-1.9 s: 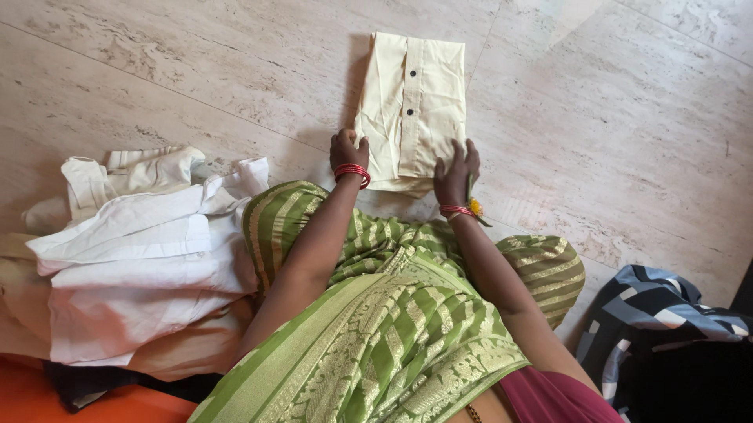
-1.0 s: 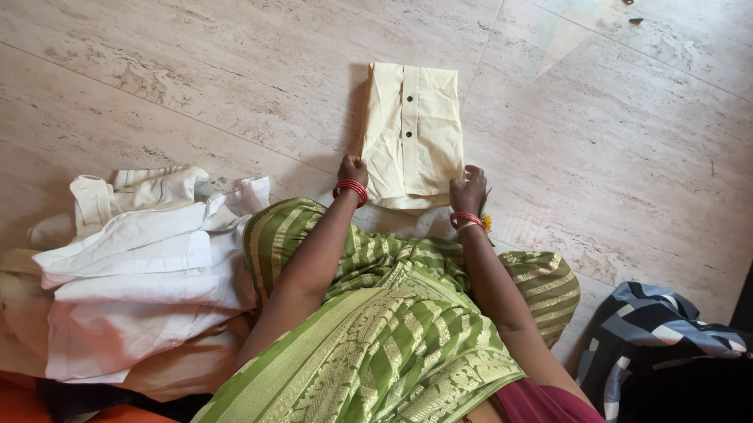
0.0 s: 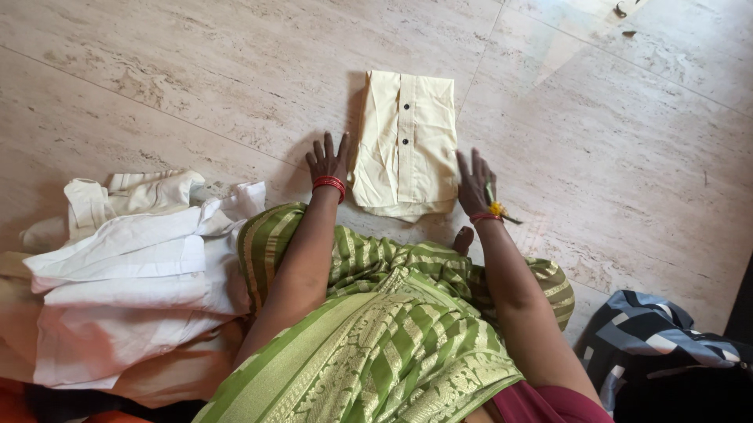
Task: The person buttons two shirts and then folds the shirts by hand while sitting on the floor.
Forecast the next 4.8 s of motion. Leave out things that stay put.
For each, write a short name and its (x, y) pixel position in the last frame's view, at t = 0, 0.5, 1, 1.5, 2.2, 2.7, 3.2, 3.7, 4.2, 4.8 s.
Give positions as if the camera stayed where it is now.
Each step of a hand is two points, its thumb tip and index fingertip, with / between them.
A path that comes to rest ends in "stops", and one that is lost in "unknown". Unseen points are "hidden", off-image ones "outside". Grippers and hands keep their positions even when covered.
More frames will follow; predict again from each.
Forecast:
pale yellow shirt with black buttons: (406, 143) (410, 151) (408, 163) (410, 155) (417, 156) (410, 172) (409, 195) (414, 189) (415, 186) (412, 191)
left hand: (335, 162)/(343, 133) (353, 178)/(373, 168) (362, 148)/(362, 160) (363, 143)/(364, 141) (407, 195)/(404, 167) (402, 216)/(400, 194) (371, 214)/(353, 201) (368, 211)/(354, 192) (366, 193)/(367, 185) (369, 190)/(358, 172)
right hand: (462, 183)/(463, 152) (451, 196)/(434, 178) (452, 167)/(451, 180) (461, 161)/(458, 163) (420, 186)/(439, 163) (424, 208)/(421, 175) (436, 219)/(435, 197) (405, 244)/(404, 215) (411, 243)/(400, 213) (417, 247)/(402, 221)

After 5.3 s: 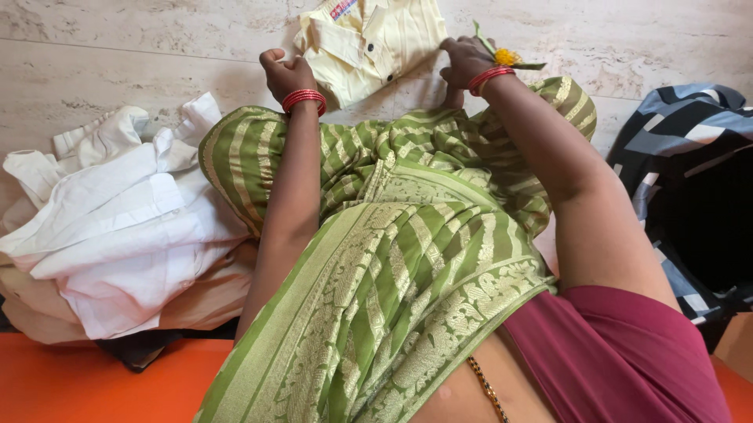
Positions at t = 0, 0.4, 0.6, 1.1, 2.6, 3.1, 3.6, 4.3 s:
left hand: (300, 61)/(286, 58) (494, 207)/(509, 210) (525, 329)/(563, 358) (588, 388)/(627, 401) (36, 404)/(28, 369) (86, 181)/(100, 125) (386, 94)/(347, 49) (378, 73)/(317, 26)
right hand: (445, 71)/(442, 43) (491, 100)/(512, 77) (491, 97)/(509, 81) (494, 88)/(513, 86) (492, 84)/(512, 67) (479, 54)/(486, 50) (421, 56)/(434, 24) (388, 75)/(388, 38)

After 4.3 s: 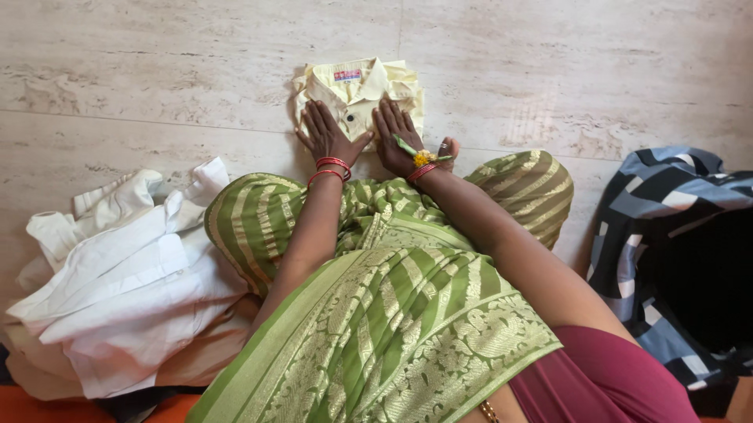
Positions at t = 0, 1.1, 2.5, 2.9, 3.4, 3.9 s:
pale yellow shirt with black buttons: (358, 106) (362, 110) (712, 248) stops
left hand: (371, 137)/(314, 101) (334, 127)/(303, 125) (566, 180)/(576, 147) (229, 184)/(209, 172) (364, 143)/(355, 128) (210, 190)/(159, 188)
right hand: (380, 139)/(378, 108) (395, 128)/(420, 103) (706, 317)/outside outside (525, 196)/(541, 183) (492, 181)/(504, 173)

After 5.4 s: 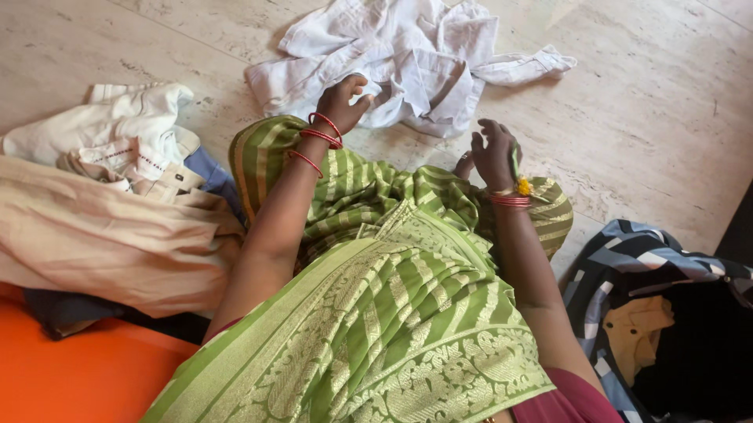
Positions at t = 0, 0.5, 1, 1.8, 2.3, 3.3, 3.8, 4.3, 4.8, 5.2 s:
white long-sleeved shirt: (394, 65) (405, 56) (406, 56) (402, 55) outside (434, 36) (428, 78) (422, 88) stops
left hand: (372, 101)/(365, 83) (378, 145)/(373, 109) (369, 133)/(370, 125) (367, 132)/(366, 128) outside (429, 75)/(428, 41) (399, 138)/(398, 118) (386, 151)/(387, 125) (385, 102)/(392, 113) (394, 112)/(397, 121)
right hand: (476, 138)/(482, 125) (437, 126)/(450, 110) (450, 119)/(459, 116) (439, 127)/(467, 97) (636, 31)/(592, 42) (457, 85)/(486, 47) (459, 130)/(462, 103) (432, 141)/(426, 131) (451, 117)/(461, 101) (422, 139)/(427, 106)

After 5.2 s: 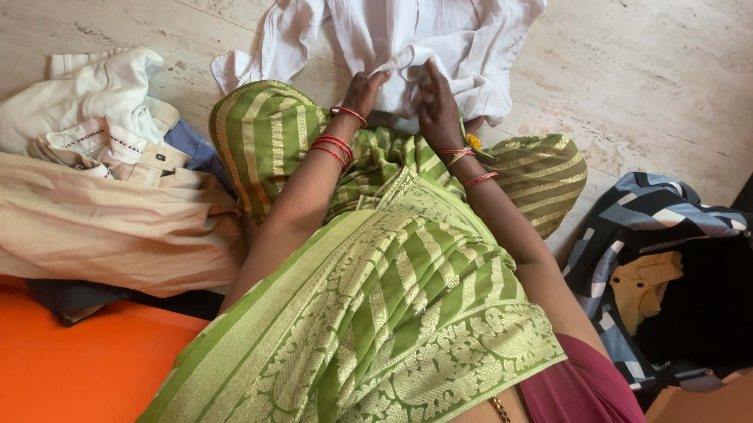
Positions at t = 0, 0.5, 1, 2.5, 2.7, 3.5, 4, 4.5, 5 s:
left hand: (387, 71)/(390, 82) (401, 83)/(405, 75) (398, 98)/(411, 91) (407, 110)/(408, 102) (408, 106)/(410, 100) (401, 136)/(392, 134) (397, 99)/(403, 94) (411, 103)/(405, 103) (411, 100)/(402, 102)
right hand: (419, 102)/(424, 65) (418, 101)/(421, 85) (415, 97)/(423, 97) (412, 111)/(416, 110) (410, 110)/(415, 109) (417, 123)/(432, 115) (424, 99)/(423, 99) (418, 101)/(422, 101) (412, 101)/(417, 103)

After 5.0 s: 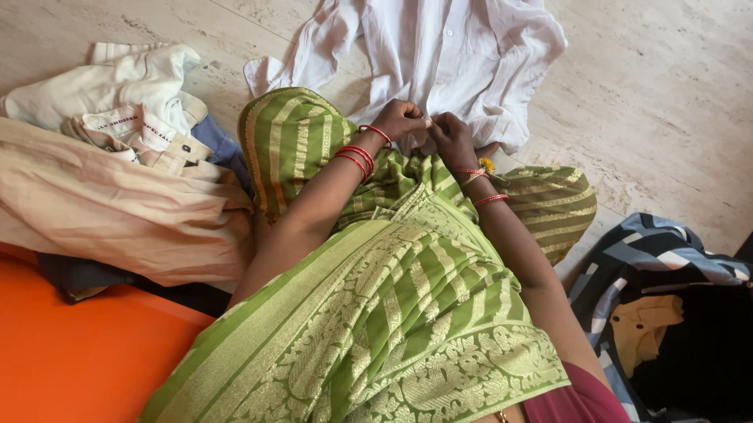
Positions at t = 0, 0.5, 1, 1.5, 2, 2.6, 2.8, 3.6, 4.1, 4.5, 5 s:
white long-sleeved shirt: (435, 56) (435, 42) (439, 46) (440, 37) (434, 31) (426, 38) stops
left hand: (427, 123)/(419, 124) (426, 121)/(420, 127) (424, 132)/(424, 129) (419, 150)/(424, 144) (418, 144)/(409, 141) (425, 119)/(421, 118) (426, 122)/(418, 125) (421, 119)/(421, 119) (420, 118)/(419, 118) (420, 121)/(416, 119) (422, 122)/(412, 124)
right hand: (429, 124)/(434, 126) (426, 128)/(431, 126) (465, 100)/(481, 87) (431, 124)/(430, 110) (438, 117)/(439, 114) (425, 124)/(427, 123) (427, 120)/(431, 116) stops

